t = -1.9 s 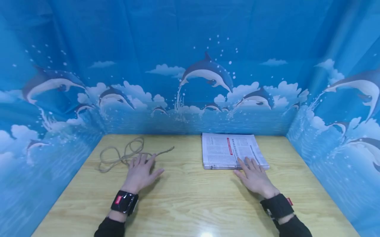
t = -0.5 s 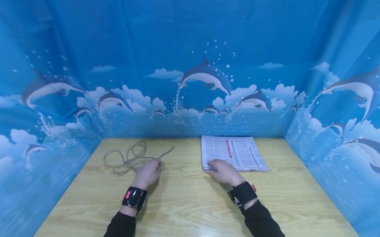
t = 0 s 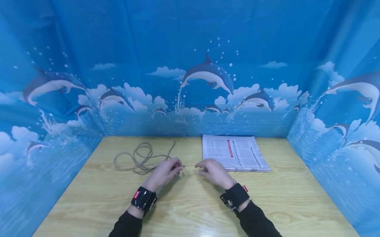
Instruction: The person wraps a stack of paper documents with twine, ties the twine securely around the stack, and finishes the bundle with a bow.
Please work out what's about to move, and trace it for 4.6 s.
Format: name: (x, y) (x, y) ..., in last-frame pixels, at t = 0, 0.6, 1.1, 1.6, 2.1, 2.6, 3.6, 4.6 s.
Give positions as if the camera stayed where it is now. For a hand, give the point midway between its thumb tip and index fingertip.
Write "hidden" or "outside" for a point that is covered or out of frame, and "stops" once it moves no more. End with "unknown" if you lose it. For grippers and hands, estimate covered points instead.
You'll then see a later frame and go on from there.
brown twine: (140, 160) (148, 162) (170, 159) (179, 163) (190, 166) (193, 163) (197, 150) (194, 176)
left hand: (181, 169) (184, 168) (171, 160) (166, 160) (183, 167) (184, 166) (108, 151) (125, 165)
right hand: (196, 170) (195, 168) (222, 149) (249, 151) (205, 160) (204, 161) (287, 146) (254, 160)

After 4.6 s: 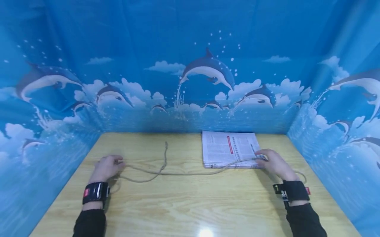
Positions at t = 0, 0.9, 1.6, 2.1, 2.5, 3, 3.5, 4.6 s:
stack of newspapers: (233, 149) (233, 149) (233, 149) (233, 149) (233, 149) (233, 149) (230, 151) (207, 152)
left hand: (124, 163) (145, 172) (135, 176) (126, 169) (161, 163) (178, 169) (191, 160) (181, 156)
right hand: (255, 158) (252, 177) (256, 179) (249, 169) (249, 160) (254, 157) (250, 158) (227, 162)

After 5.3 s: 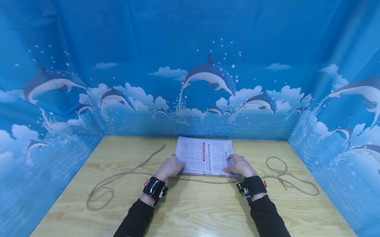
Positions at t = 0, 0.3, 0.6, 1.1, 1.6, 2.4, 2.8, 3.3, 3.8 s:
stack of newspapers: (205, 157) (205, 156) (203, 157) (201, 157) (200, 157) (201, 150) (200, 156) (200, 159) (197, 165)
left hand: (179, 160) (172, 154) (177, 158) (181, 155) (174, 153) (171, 145) (166, 147) (173, 148) (177, 155)
right hand: (225, 165) (225, 165) (224, 166) (222, 166) (220, 165) (226, 145) (225, 150) (222, 159) (220, 155)

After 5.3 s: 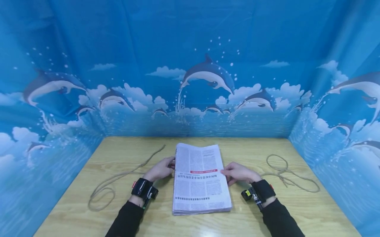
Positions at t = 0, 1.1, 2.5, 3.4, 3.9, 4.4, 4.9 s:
brown twine: (121, 175) (121, 175) (175, 173) (173, 170) (183, 158) (197, 153) (195, 154)
left hand: (175, 164) (176, 173) (169, 178) (166, 163) (186, 152) (198, 151) (193, 153)
right hand: (219, 176) (225, 176) (229, 170) (230, 147) (205, 150) (193, 155) (196, 155)

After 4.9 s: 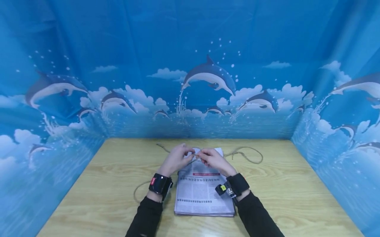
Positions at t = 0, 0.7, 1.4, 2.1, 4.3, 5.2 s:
brown twine: (195, 157) (195, 158) (197, 155) (197, 158) (200, 168) (201, 167)
left hand: (194, 155) (192, 170) (194, 160) (182, 158) (153, 158) (145, 166)
right hand: (197, 156) (200, 152) (197, 156) (213, 146) (240, 151) (225, 170)

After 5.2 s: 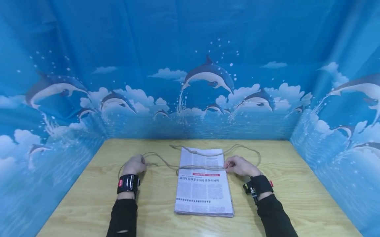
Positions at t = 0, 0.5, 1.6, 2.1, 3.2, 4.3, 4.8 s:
left hand: (145, 167) (178, 167) (181, 167) (186, 165) (192, 166) (187, 171) (186, 172)
right hand: (225, 170) (220, 168) (223, 169) (218, 167) (211, 165) (216, 170) (216, 172)

